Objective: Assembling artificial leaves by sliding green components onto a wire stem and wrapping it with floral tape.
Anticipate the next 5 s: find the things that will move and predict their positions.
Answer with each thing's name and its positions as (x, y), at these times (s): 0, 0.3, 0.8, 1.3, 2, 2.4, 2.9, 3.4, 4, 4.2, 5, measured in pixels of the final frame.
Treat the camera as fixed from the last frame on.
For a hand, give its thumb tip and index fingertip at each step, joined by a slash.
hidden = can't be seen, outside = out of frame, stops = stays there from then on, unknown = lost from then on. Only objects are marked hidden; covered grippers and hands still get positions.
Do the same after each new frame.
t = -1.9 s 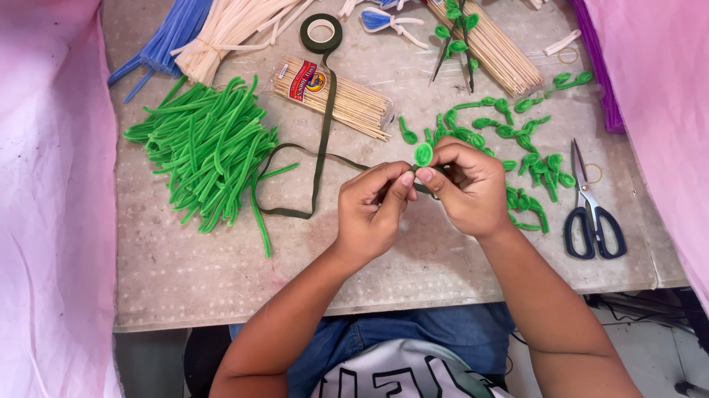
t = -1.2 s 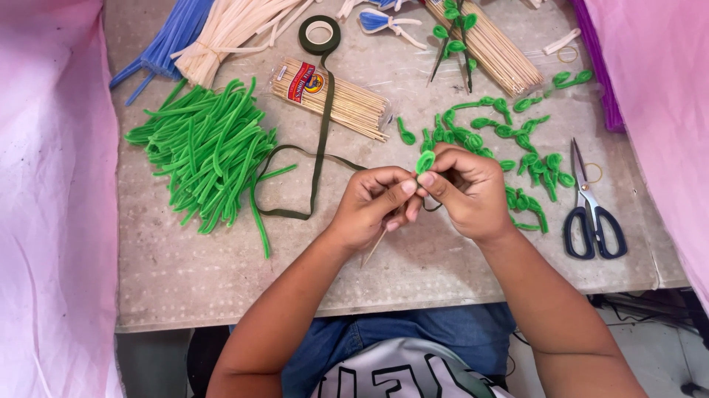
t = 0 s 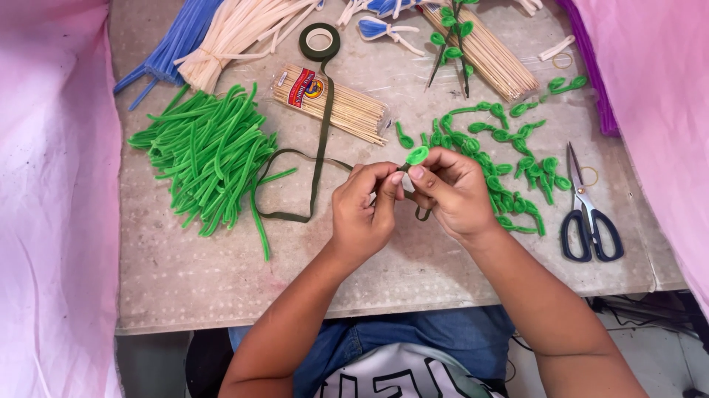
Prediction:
wooden skewer: (377, 191) (385, 196) (402, 193) (403, 197) (407, 199) (393, 192) (398, 217) (398, 204) (397, 206) (396, 191) (389, 196)
green pipe-cleaner leaf: (418, 156) (421, 165) (433, 144) (434, 152) (437, 156) (420, 141) (423, 154) (427, 146) (435, 152) (432, 150) (420, 154)
left hand: (395, 171)/(404, 176) (401, 174)/(409, 190) (414, 176)/(421, 177) (409, 179)/(422, 193) (419, 186)/(426, 191) (400, 173)/(412, 177) (410, 182)/(422, 197) (409, 181)/(418, 188) (413, 187)/(413, 178) (405, 179)/(406, 176) (400, 181)/(399, 179)
right hand: (412, 169)/(410, 169) (412, 176)/(407, 170) (427, 162)/(432, 163) (428, 171)/(419, 170) (425, 174)/(433, 178) (420, 164)/(418, 170) (416, 179)/(415, 180) (422, 174)/(430, 174) (418, 174)/(427, 176) (417, 172)/(425, 177) (414, 179)/(413, 173)

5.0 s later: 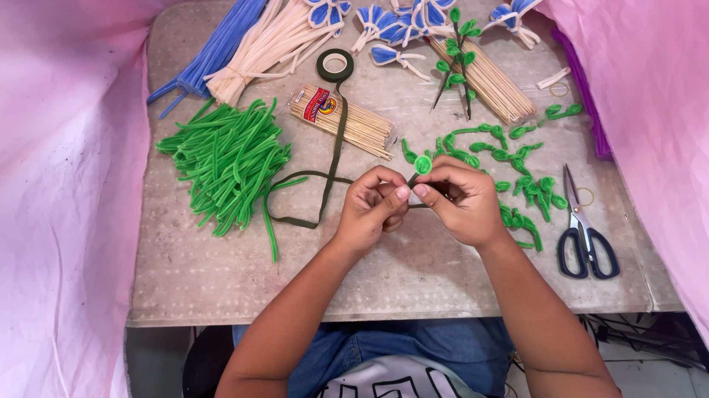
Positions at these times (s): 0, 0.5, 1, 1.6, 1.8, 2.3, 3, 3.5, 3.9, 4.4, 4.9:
wooden skewer: (393, 202) (393, 216) (398, 223) (399, 214) (397, 215) (404, 234) (401, 229) (401, 234) (399, 234) (399, 233) (406, 219)
green pipe-cleaner leaf: (423, 165) (414, 161) (426, 171) (427, 163) (428, 163) (436, 174) (435, 174) (428, 175) (427, 179) (432, 187) (436, 166)
left hand: (405, 189)/(403, 187) (401, 183)/(408, 188) (405, 186)/(414, 203) (417, 192)/(418, 192) (411, 185)/(421, 195) (415, 196)/(428, 201) (416, 190)/(424, 203) (414, 194)/(429, 216) (414, 197)/(426, 212) (415, 198)/(421, 212) (420, 198)/(426, 201)
right hand: (417, 186)/(417, 182) (417, 186)/(417, 184) (420, 186)/(421, 185) (420, 181)/(424, 183) (422, 184)/(424, 182) (432, 192)/(434, 191) (426, 187)/(428, 190) (427, 191)/(429, 192) (427, 194)/(431, 199) (421, 199)/(424, 199) (433, 185)/(436, 183)

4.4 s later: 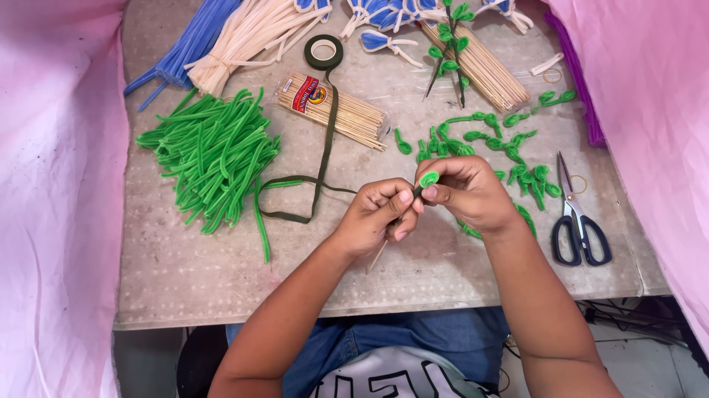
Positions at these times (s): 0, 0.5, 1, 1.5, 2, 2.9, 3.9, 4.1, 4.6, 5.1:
wooden skewer: (395, 227) (402, 212) (400, 215) (388, 194) (394, 210) (395, 190) (406, 194) (407, 194) stops
green pipe-cleaner leaf: (429, 179) (432, 157) (430, 161) (417, 143) (421, 148) (431, 134) (434, 129) (433, 130) (433, 132) (442, 139)
left hand: (411, 190)/(417, 205) (416, 190)/(422, 193) (414, 189)/(419, 199) (403, 178)/(402, 177) (403, 179)/(413, 194) (405, 178)/(403, 179) (410, 183)/(414, 185) (411, 184)/(417, 187) (412, 186)/(419, 190) (409, 187)/(417, 200)
right hand: (417, 191)/(421, 191) (429, 177)/(432, 174) (418, 182)/(420, 184) (418, 171)/(418, 172) (413, 177)/(410, 173) (422, 168)/(419, 167) (424, 167)/(419, 170) (420, 169)/(416, 173) (421, 175)/(414, 177) (420, 183)/(417, 182)

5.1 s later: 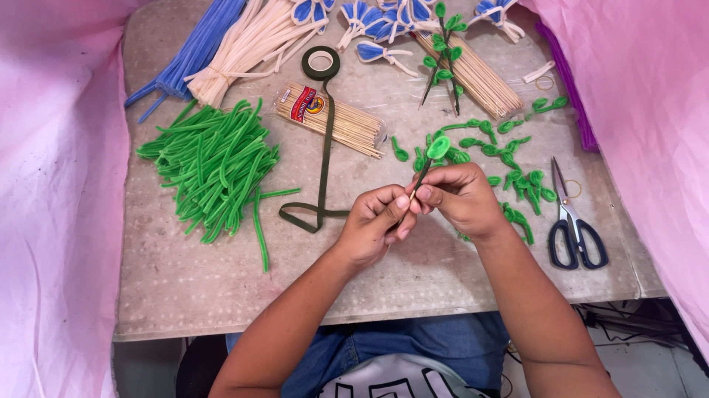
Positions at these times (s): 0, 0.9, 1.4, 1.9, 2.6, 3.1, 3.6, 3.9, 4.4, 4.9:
wooden skewer: (407, 207) (409, 200) (413, 215) (402, 220) (389, 198) (368, 193) (372, 196) (373, 192) (391, 164) (407, 189)
green pipe-cleaner leaf: (438, 148) (434, 134) (425, 154) (402, 163) (403, 138) (366, 129) (371, 136) (384, 129) (411, 103) (441, 140)
green pipe-cleaner leaf: hidden hidden hidden hidden (427, 193) (417, 196) (427, 182) (434, 173) (446, 157) (455, 156)
left hand: (407, 195)/(415, 208) (409, 192)/(414, 199) (402, 180)/(408, 163) (404, 164)/(408, 178) (396, 203)/(395, 203) (377, 198)/(377, 198) (379, 201)/(380, 205) (380, 194)/(376, 203) (386, 162)/(403, 172) (406, 185)/(419, 194)
right hand: (417, 191)/(414, 191) (420, 180)/(422, 176) (417, 195)/(419, 195) (398, 206)/(400, 209) (441, 159)/(433, 149) (427, 199)/(420, 190) (408, 205)/(403, 189) (410, 190)/(402, 175) (447, 162)/(448, 152) (456, 153)/(459, 150)

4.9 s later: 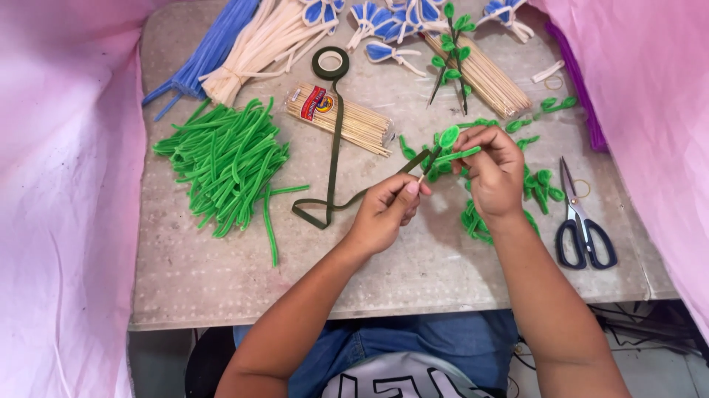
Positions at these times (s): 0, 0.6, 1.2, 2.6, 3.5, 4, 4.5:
wooden skewer: (414, 186) (392, 185) (384, 184) (412, 187) (416, 187) (416, 187) (416, 182)
green pipe-cleaner leaf: (449, 137) (402, 123) (390, 125) (441, 134) (441, 132) (433, 133) (438, 128)
green pipe-cleaner leaf: (462, 154) (427, 178) (422, 173) (442, 160) stops
left hand: (413, 182)/(427, 191) (419, 185)/(418, 183) (417, 185)/(412, 179) (411, 180)/(431, 187) (414, 183)/(431, 177) (420, 184)/(432, 178) (429, 174)/(441, 169)
right hand: (463, 151)/(467, 148) (429, 179)/(428, 170) (421, 170)/(428, 176) (446, 156)/(437, 163) (444, 156)/(436, 165) (436, 160)/(431, 172) (439, 158)/(433, 170)

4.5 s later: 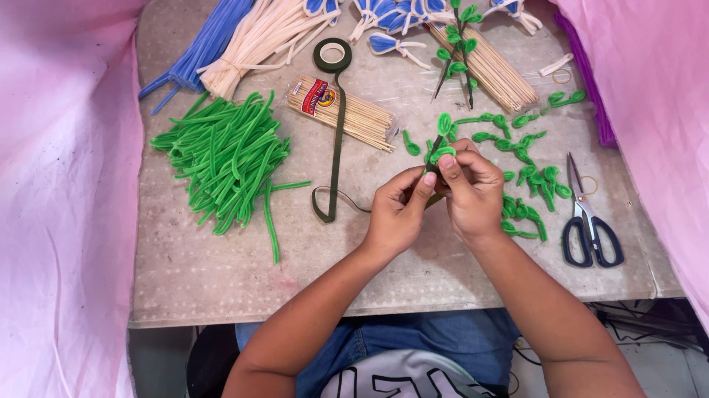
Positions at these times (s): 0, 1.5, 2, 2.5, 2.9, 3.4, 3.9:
wooden skewer: (421, 179) (413, 183) (418, 195) (426, 222) (410, 190) (420, 201) (415, 190)
green pipe-cleaner leaf: (444, 124) (424, 124) (440, 135) (454, 158) (447, 134) (451, 141) (459, 132)
green pipe-cleaner leaf: (443, 155) (427, 154) (441, 167) (443, 195) (428, 167) (429, 162) (450, 158)
left hand: (434, 171)/(447, 167) (409, 170)/(426, 186) (420, 182)/(432, 204) (427, 205)/(437, 219) (416, 184)/(413, 187) (422, 190)/(426, 196) (417, 180)/(423, 186)
right hand: (444, 155)/(438, 167) (425, 170)/(430, 168) (432, 173)/(431, 178) (437, 194)/(431, 193) (433, 173)/(425, 177) (431, 182)/(434, 192) (433, 172)/(434, 177)

